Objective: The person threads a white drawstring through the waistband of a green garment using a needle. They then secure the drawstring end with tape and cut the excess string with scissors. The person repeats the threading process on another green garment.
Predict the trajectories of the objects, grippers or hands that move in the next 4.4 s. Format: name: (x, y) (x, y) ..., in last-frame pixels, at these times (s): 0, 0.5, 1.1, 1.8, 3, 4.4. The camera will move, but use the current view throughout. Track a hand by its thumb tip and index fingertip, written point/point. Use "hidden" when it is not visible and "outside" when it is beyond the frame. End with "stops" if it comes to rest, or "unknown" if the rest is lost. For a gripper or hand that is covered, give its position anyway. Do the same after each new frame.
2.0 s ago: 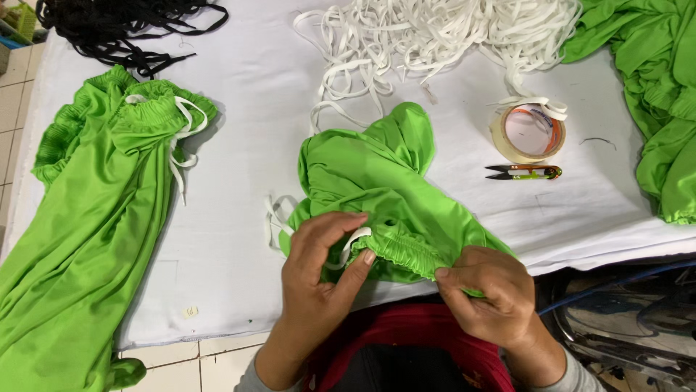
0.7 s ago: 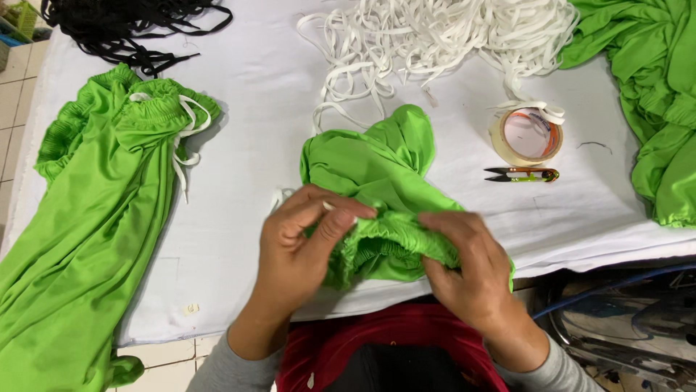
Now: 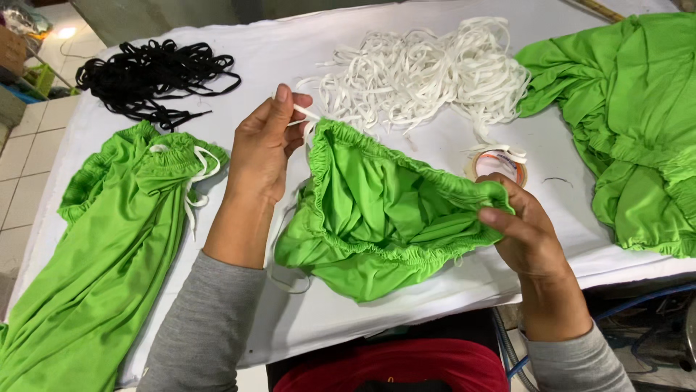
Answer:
green pants: (386, 212) (451, 212) (452, 228) (424, 208) (488, 167) (481, 197)
white drawstring: (307, 125) (312, 189) (346, 210) (346, 210) (346, 210) (395, 239)
long metal threading needle: (301, 122) (317, 135) (341, 197) (341, 197) (341, 197) (370, 263)
left hand: (285, 87)/(306, 101) (224, 98)/(244, 108) (306, 169)/(305, 145) (382, 142)/(383, 138) (349, 229)/(352, 199) (347, 275)/(337, 278)
right hand: (480, 216)/(478, 197) (567, 208)/(564, 178) (560, 198)/(543, 171) (566, 163)/(572, 156) (579, 104)/(589, 79) (584, 124)/(613, 132)

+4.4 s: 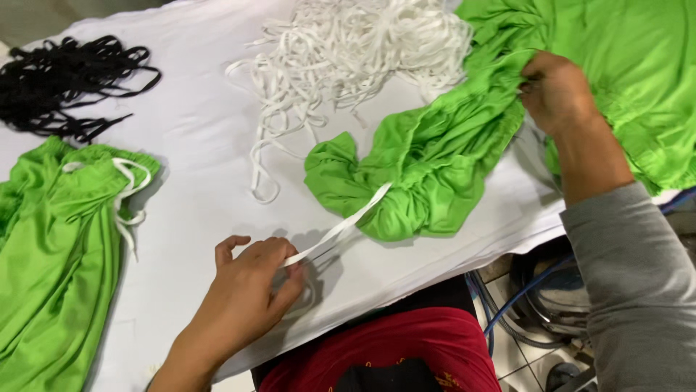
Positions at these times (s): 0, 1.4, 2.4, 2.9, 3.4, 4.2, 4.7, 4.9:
green pants: (435, 163) (425, 164) (434, 157) (439, 154) (340, 118) (334, 126) stops
white drawstring: (343, 225) (315, 211) (344, 208) (347, 216) (278, 191) (278, 207) (285, 209) (286, 209)
long metal threading needle: (324, 253) hidden hidden (274, 256) (267, 285) (324, 307) (331, 303) (330, 303)
thread snips: (451, 176) (451, 176) (451, 176) (451, 176) (451, 176) (389, 241) (341, 293) (341, 293)
left hand: (297, 272)/(288, 276) (296, 236)/(299, 228) (246, 305)/(248, 285) (259, 273)/(257, 235) (266, 277)/(270, 262) (294, 284)/(303, 273) (306, 284)/(311, 273) (308, 285)/(313, 273)
right hand: (526, 72)/(554, 77) (511, 72)/(507, 60) unknown

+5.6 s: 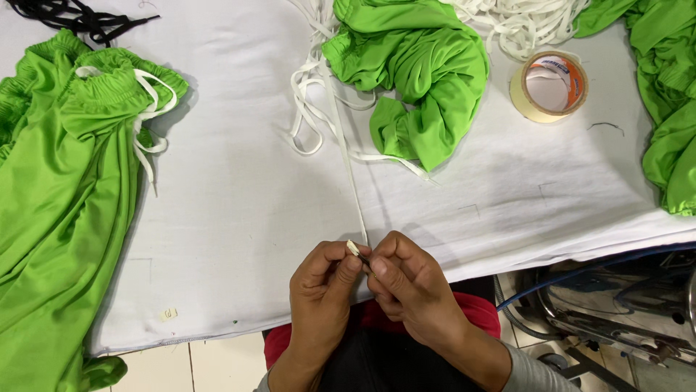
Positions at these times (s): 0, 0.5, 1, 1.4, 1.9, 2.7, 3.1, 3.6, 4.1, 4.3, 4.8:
white drawstring: (347, 163) (344, 166) (346, 167) (349, 163) (337, 163) (306, 145) (336, 153) (329, 157) (345, 157) (339, 149) (336, 169)
long metal threading needle: (364, 264) (367, 276) (368, 280) (369, 261) (363, 255) (513, 192) (534, 166) (557, 198) stops
thread snips: (373, 265) (382, 277) (385, 277) (376, 265) (387, 275) (543, 219) (575, 182) (398, 235) (455, 179) (596, 137) (602, 148)
left hand: (357, 257)/(363, 257) (356, 257)/(359, 251) (359, 258)/(363, 254) (363, 256)/(366, 258) (343, 249)/(353, 242) (298, 214)/(301, 212) (349, 234)/(360, 236) (361, 231)/(361, 234) (364, 228)/(389, 226) (368, 220)/(376, 226) (375, 242)/(374, 243)
right hand: (375, 260)/(381, 269) (377, 258)/(366, 262) (385, 267)/(373, 265) (379, 253)/(381, 260) (373, 272)/(372, 255) (513, 208)/(516, 201) (552, 172)/(583, 139) (372, 234)/(374, 225) (435, 178)/(431, 186) (568, 133)/(564, 160) (671, 100)/(664, 111)

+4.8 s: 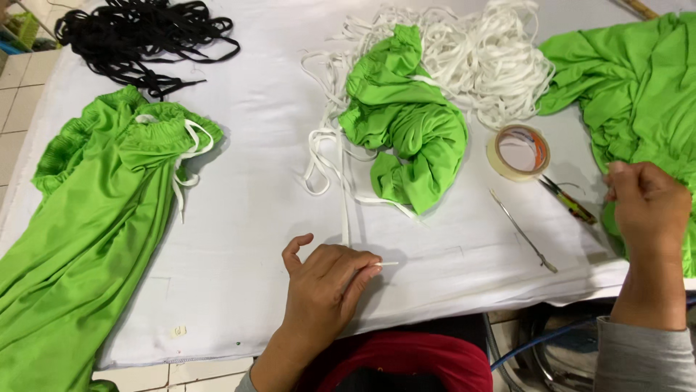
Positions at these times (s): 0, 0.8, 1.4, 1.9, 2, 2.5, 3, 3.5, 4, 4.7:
green pants: (408, 120) (385, 128) (433, 141) (537, 200) (514, 211) (470, 124) (392, 201) (210, 139) (64, 252) (42, 248)
white drawstring: (345, 201) (352, 195) (441, 211) (502, 235) (490, 248) (433, 172) (346, 172) (302, 172) (181, 186) (181, 186)
left hand: (375, 263)/(373, 264) (393, 271)/(389, 271) (468, 205)/(469, 191) (502, 231)/(498, 191) (496, 249)/(490, 213) (295, 155)/(208, 73) (352, 63)/outside (128, 304)/(16, 278) (31, 351)/outside (116, 280)/(63, 235)
right hand: (616, 165)/(612, 173) (342, 98)/(339, 62) (533, 189)/(501, 190) outside outside/(672, 137) (658, 58)/(672, 15) (364, 135)/outside outside (128, 128)/(125, 102) (92, 152)/(82, 135)

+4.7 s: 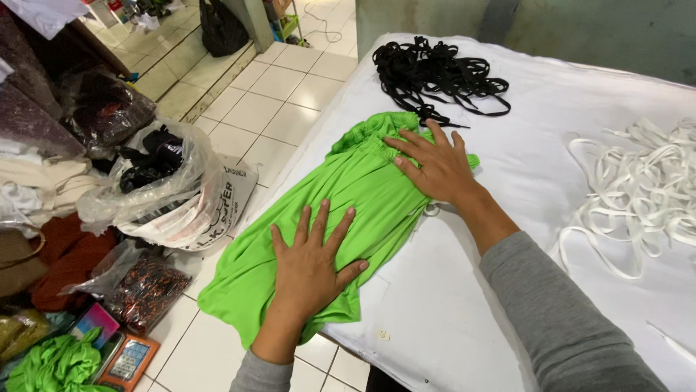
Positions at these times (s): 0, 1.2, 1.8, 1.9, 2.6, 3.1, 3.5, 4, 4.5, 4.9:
green pants: (332, 212) (342, 187) stops
white drawstring: (676, 346) (676, 346) (676, 346) (676, 346) outside outside outside (690, 311) (680, 306) (688, 313)
left hand: (368, 265)/(353, 212) (344, 253)/(336, 204) (379, 274)/(359, 216) (415, 281)/(395, 213) outside outside outside outside (669, 329)/(662, 330) (690, 344)/(677, 337)
right hand: (396, 160)/(387, 142) outside outside outside outside (694, 349)/outside (661, 352)/(663, 339) (674, 381)/(676, 371) outside/(637, 383) outside/(655, 386)

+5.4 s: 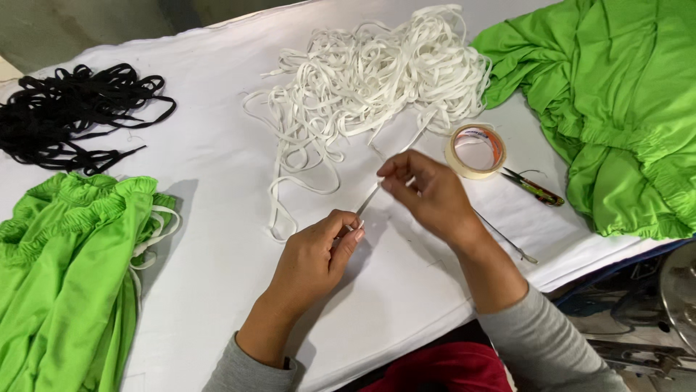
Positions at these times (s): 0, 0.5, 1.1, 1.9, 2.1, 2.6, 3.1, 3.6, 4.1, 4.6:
long metal threading needle: (502, 236) (502, 236) (502, 236) (502, 236) (464, 202) (433, 259) (428, 250) (422, 244) (410, 232) (396, 221)
white drawstring: (375, 191) (365, 215) (415, 228) (473, 205) (456, 202) (430, 204) (421, 204) (418, 202) (416, 199) (424, 208)
left hand: (358, 231)/(358, 230) (340, 266)/(341, 260) (401, 263)/(394, 260) (451, 228)/(451, 228) (443, 233)/(441, 236) (431, 239)/(432, 246) (422, 241)/(422, 251) (413, 236)/(410, 236) (399, 224)/(397, 225) (391, 213)/(387, 212)
right hand: (380, 182)/(380, 170) (382, 176)/(378, 177) (433, 308)/(425, 302) (513, 243)/(517, 233) (474, 205)/(477, 201) (457, 240)/(458, 238) (580, 218)/(581, 213) (627, 279)/(618, 275) (609, 273)/(595, 292) (603, 273)/(651, 243)

